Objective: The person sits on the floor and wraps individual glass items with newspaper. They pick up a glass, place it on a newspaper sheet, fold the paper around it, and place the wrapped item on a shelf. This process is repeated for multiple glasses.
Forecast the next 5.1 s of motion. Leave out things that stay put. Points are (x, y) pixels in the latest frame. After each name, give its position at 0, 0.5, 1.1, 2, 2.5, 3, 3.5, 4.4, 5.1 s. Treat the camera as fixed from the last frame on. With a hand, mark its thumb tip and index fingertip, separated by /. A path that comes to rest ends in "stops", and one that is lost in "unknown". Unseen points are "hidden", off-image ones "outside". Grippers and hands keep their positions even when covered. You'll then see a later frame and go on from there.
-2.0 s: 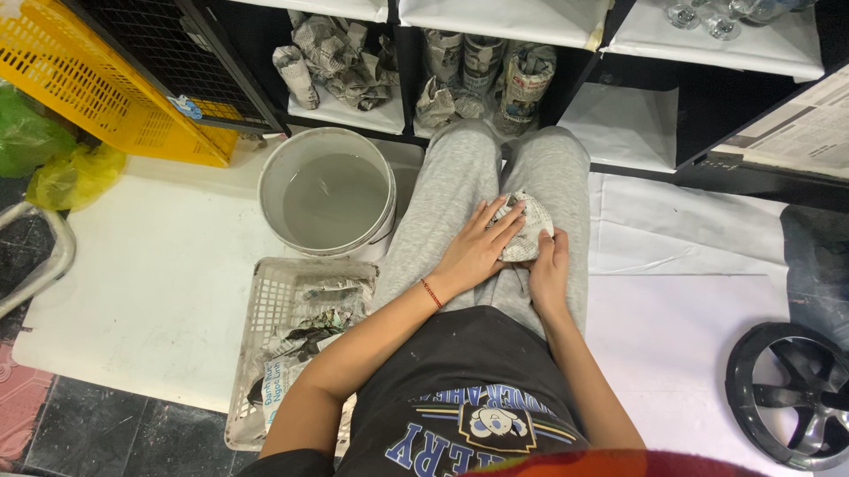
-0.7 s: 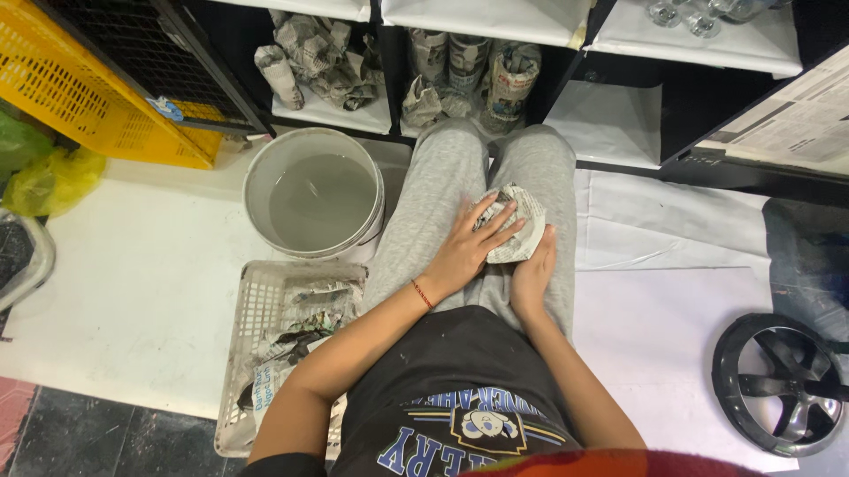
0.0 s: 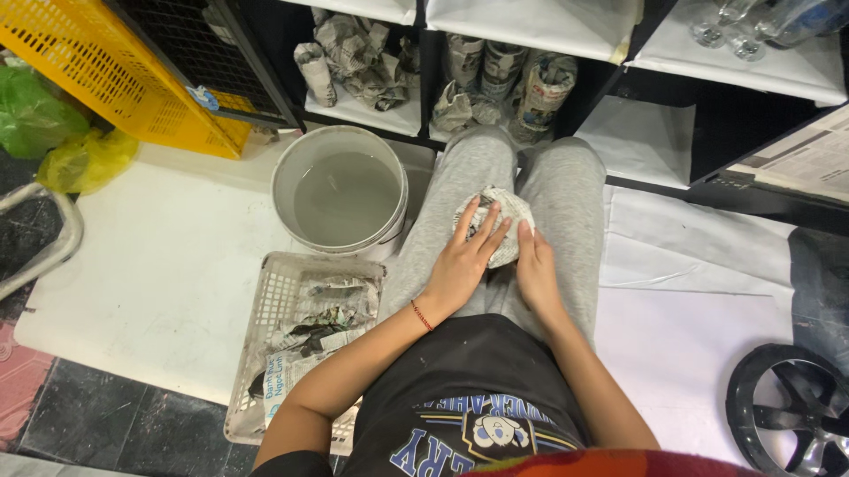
round newspaper-wrapped dish: (496, 227) (467, 231) (464, 229) (411, 169) (399, 161) (397, 159) (392, 167) outside outside
left hand: (480, 248)/(509, 219) (485, 269)/(479, 225) (473, 251)/(484, 226) (401, 204)/(434, 161) (384, 191)/(423, 152) (392, 190)/(420, 148) (387, 201)/(407, 163) unknown
right hand: (525, 226)/(508, 230) (496, 224)/(480, 231) (490, 228)/(487, 222) (447, 160)/(435, 171) (437, 152)/(423, 170) (436, 151)/(421, 167) (424, 162)/(413, 177) outside outside

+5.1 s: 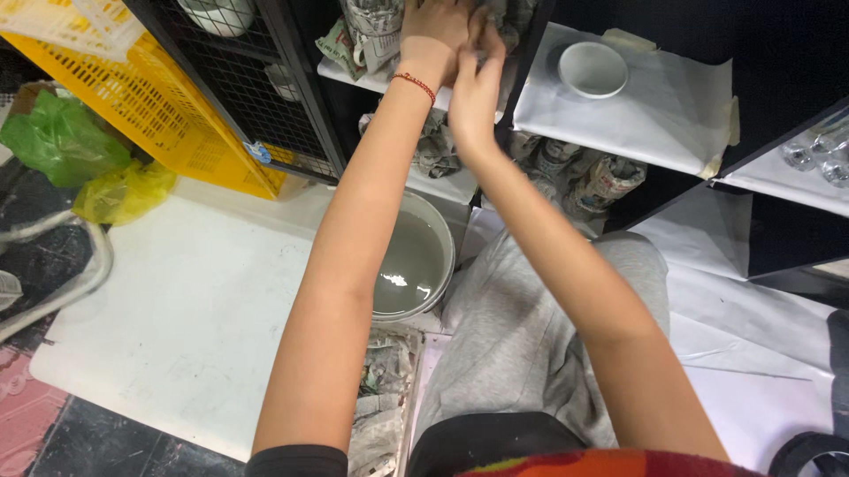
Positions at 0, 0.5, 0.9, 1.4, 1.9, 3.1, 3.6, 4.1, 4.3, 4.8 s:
newspaper sheet with green and red print: hidden hidden hidden hidden (365, 457) (347, 422) (344, 415) (361, 414) (364, 399) (354, 373)
left hand: (477, 13)/(468, 2) (489, 51)/(490, 15) (481, 257)/(490, 215) (366, 402)/(359, 384) (379, 423)/(374, 437) (318, 430)/(311, 423) (327, 409)/(323, 399) (344, 408)/(349, 392) (351, 413)/(353, 404) (339, 419)/(333, 386)
right hand: (471, 49)/(490, 25) (493, 71)/(497, 35) (496, 193)/(483, 166) (384, 349)/(369, 349) (402, 389)/(403, 380) (406, 383)/(406, 372) (406, 382)/(407, 371) (369, 379)/(359, 381) (366, 385)/(358, 369) (375, 345)/(368, 337)

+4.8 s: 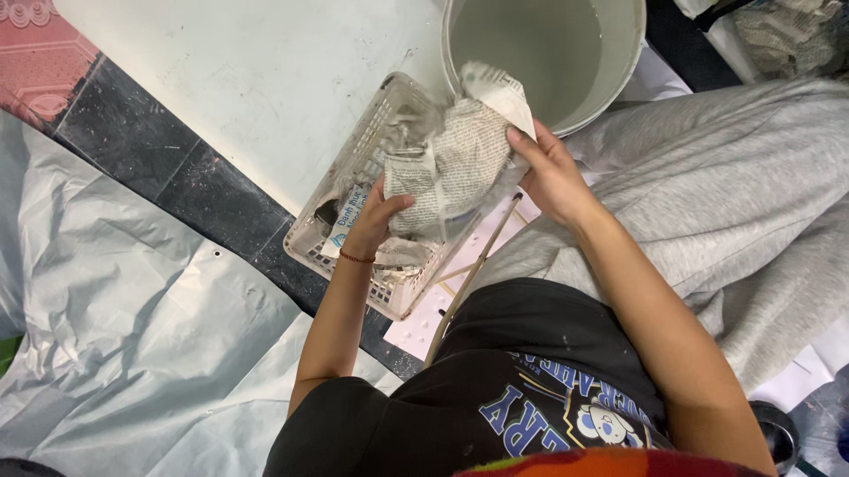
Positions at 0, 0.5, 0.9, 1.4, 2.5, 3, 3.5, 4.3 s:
newspaper sheet with green and red print: (454, 159) (569, 193) (752, 245) outside (726, 321) (737, 318) (753, 311) (759, 302)
left hand: (412, 199)/(413, 163) (504, 160)/(500, 59) (754, 212)/(829, 169) outside (749, 249)/(735, 225) (764, 212)/(752, 199) outside outside
right hand: (510, 138)/(498, 124) (637, 140)/(627, 148) outside/(813, 265) outside (737, 315)/(812, 310) (729, 314)/(818, 312) (743, 269)/(823, 244) (803, 228)/(830, 229)

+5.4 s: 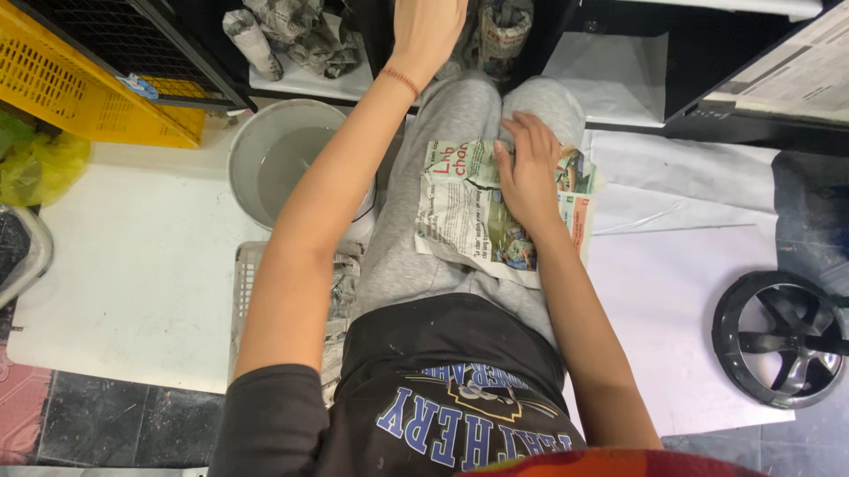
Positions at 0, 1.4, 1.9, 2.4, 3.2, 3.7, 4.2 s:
newspaper sheet with green and red print: (501, 212) (543, 222) (529, 209) (544, 216) (545, 223) (533, 219) (546, 210)
right hand: (498, 146)/(504, 123) (617, 233)/(617, 220) (524, 265)/(544, 239) (529, 255)/(540, 242) (566, 221)/(577, 216) (532, 242)/(548, 212) (522, 255)/(544, 231)

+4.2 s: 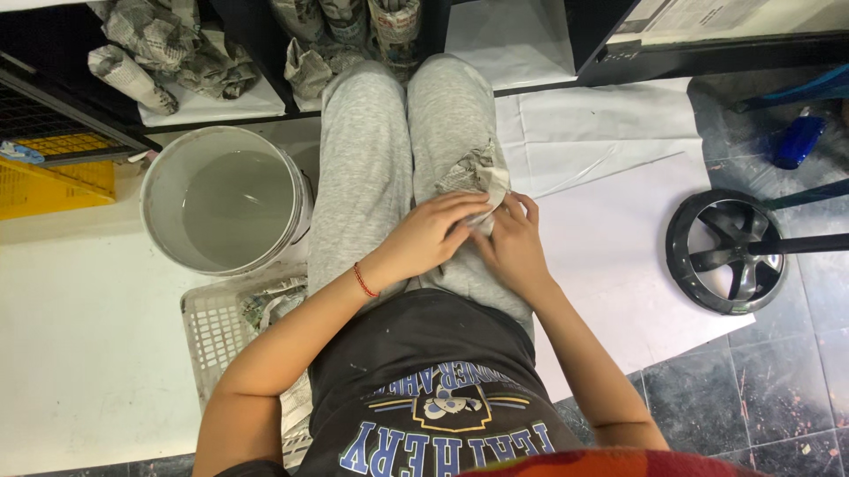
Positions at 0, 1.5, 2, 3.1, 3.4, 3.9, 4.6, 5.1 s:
newspaper sheet with green and red print: (475, 186) (478, 187) (481, 187) (126, 11) outside outside hidden hidden
left hand: (471, 228)/(488, 203) (483, 229)/(481, 183) (456, 209)/(477, 180) (141, 71)/(147, 38) outside outside (193, 95)/(158, 46) (222, 247)/(225, 231)
right hand: (465, 235)/(481, 206) (483, 198)/(483, 160) (502, 217)/(480, 186) (202, 59)/(149, 31) outside outside (210, 104)/(167, 43) (248, 256)/(206, 245)

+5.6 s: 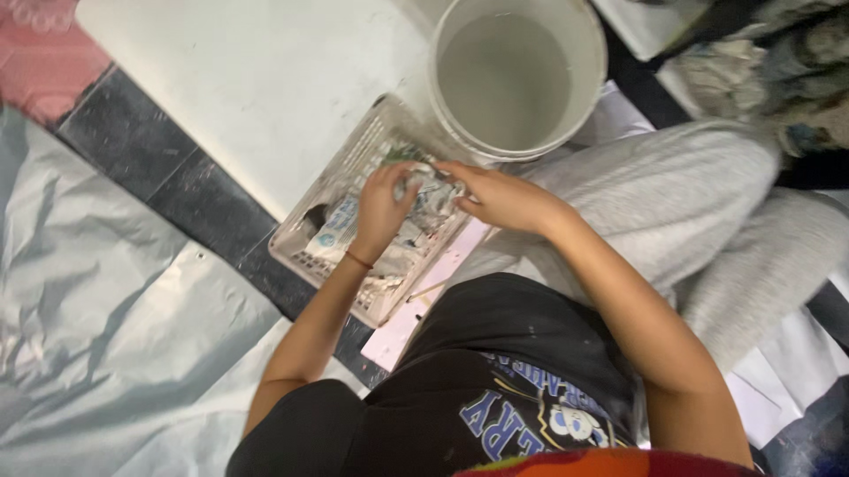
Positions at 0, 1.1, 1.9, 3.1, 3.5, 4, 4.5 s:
torn newspaper sheet with blue headline: (427, 192) (393, 184) (404, 206) (427, 170) (442, 158) (453, 149) (480, 116)
left hand: (419, 196)/(409, 166) (382, 257)/(361, 205) (411, 235)/(401, 202) (388, 181)/(394, 192) (369, 232)/(349, 203) (365, 234)/(360, 235) (365, 211)/(342, 202)
right hand: (459, 204)/(437, 164) (469, 202)/(461, 185) (435, 199)/(450, 180) (468, 139)/(473, 147) (484, 133)/(493, 146) (490, 126)/(504, 127) (528, 96)/(526, 121)

